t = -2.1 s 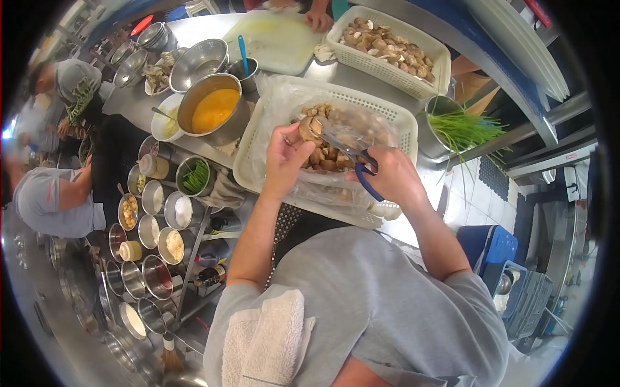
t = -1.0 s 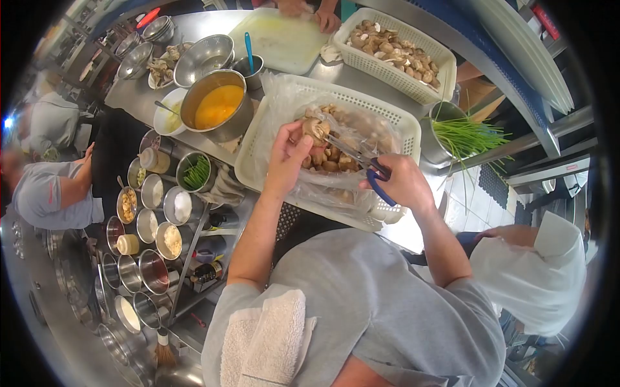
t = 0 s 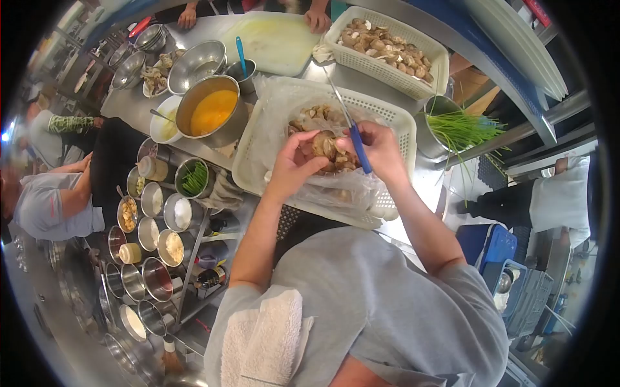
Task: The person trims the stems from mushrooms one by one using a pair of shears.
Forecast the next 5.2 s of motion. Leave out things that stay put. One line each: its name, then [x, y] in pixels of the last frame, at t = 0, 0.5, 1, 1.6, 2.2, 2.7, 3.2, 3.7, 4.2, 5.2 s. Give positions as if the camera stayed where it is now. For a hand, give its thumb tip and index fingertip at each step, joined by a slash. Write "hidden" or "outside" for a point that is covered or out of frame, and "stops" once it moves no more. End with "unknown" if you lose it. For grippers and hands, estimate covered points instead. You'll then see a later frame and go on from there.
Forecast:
blue-handled shears: [353, 129] [347, 129] [360, 153] [353, 162] [351, 166] [353, 166] [354, 169] [368, 182] [359, 181] [388, 166]
brown mushroom: [325, 145] [294, 132] [296, 119] [314, 121] [311, 123] [312, 128] [319, 135] [330, 155] [327, 159] hidden
left hand: [325, 159]/[318, 130] [301, 138]/[292, 116] [297, 125]/[290, 115] [309, 129]/[300, 118] [306, 133]/[298, 122] [306, 137]/[299, 127] [313, 145]/[307, 129] [321, 167]/[339, 147] [318, 175]/[335, 145] [400, 44]/[394, 39]
right hand: [337, 142]/[348, 146] [340, 148]/[353, 149] [352, 176]/[367, 168] [350, 189]/[355, 175] [343, 180]/[352, 180] [346, 183]/[353, 181] [347, 184]/[358, 184] [362, 202]/[369, 197] [354, 201]/[362, 195] [378, 182]/[386, 180]

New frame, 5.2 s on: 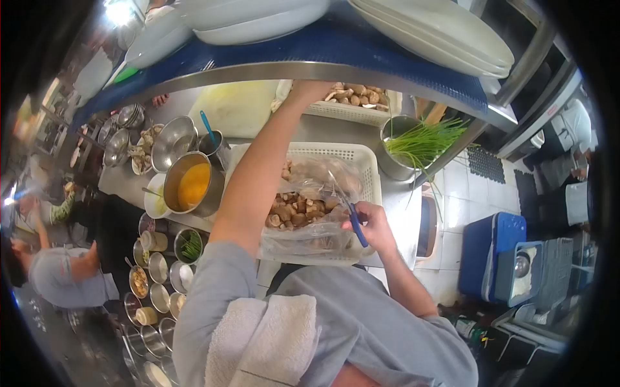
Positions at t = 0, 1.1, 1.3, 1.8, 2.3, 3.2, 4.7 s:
blue-handled shears: [350, 207] [339, 213] [337, 216] [337, 218] [326, 214] [329, 203] [324, 218]
brown mushroom: hidden [278, 194] [267, 199] [269, 200] [275, 205] [275, 202] [278, 208]
left hand: [337, 83]/[332, 79] [269, 205]/[271, 192] [258, 212]/[257, 192] [269, 209]/[258, 186] [279, 216]/[270, 190] [268, 206]/[270, 188] [266, 204]/[275, 195]
right hand: [341, 226]/[352, 220] [332, 230]/[348, 221] [331, 231]/[348, 222] [332, 239]/[348, 225] [327, 233]/[342, 217] [334, 221]/[347, 204] [325, 229]/[336, 235]

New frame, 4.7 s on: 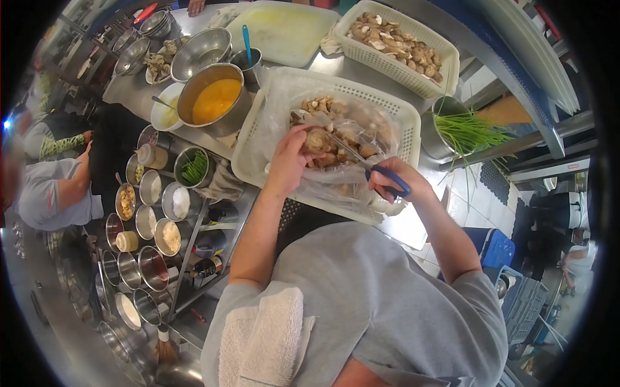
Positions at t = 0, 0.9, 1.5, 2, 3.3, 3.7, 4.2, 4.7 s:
blue-handled shears: [368, 166] [364, 165] [360, 163] [360, 163] [371, 181] [373, 179] [377, 189] [368, 181]
brown mushroom: [318, 141] [321, 116] [327, 116] [331, 120] [331, 147] [330, 139] [332, 142] [342, 153]
left hand: [306, 133]/[318, 127] [316, 121]/[308, 111] [321, 123]/[315, 113] [322, 125]/[318, 115] [323, 157]/[341, 139] [318, 150]/[334, 133] [320, 151]/[335, 132] [330, 164]/[346, 145]
right hand: [370, 178]/[373, 189] [362, 195]/[359, 173] [358, 186]/[357, 173] [352, 181]/[357, 176] [363, 198]/[371, 196] [369, 203]/[376, 196] [377, 216]/[373, 200] [369, 209]/[369, 194]

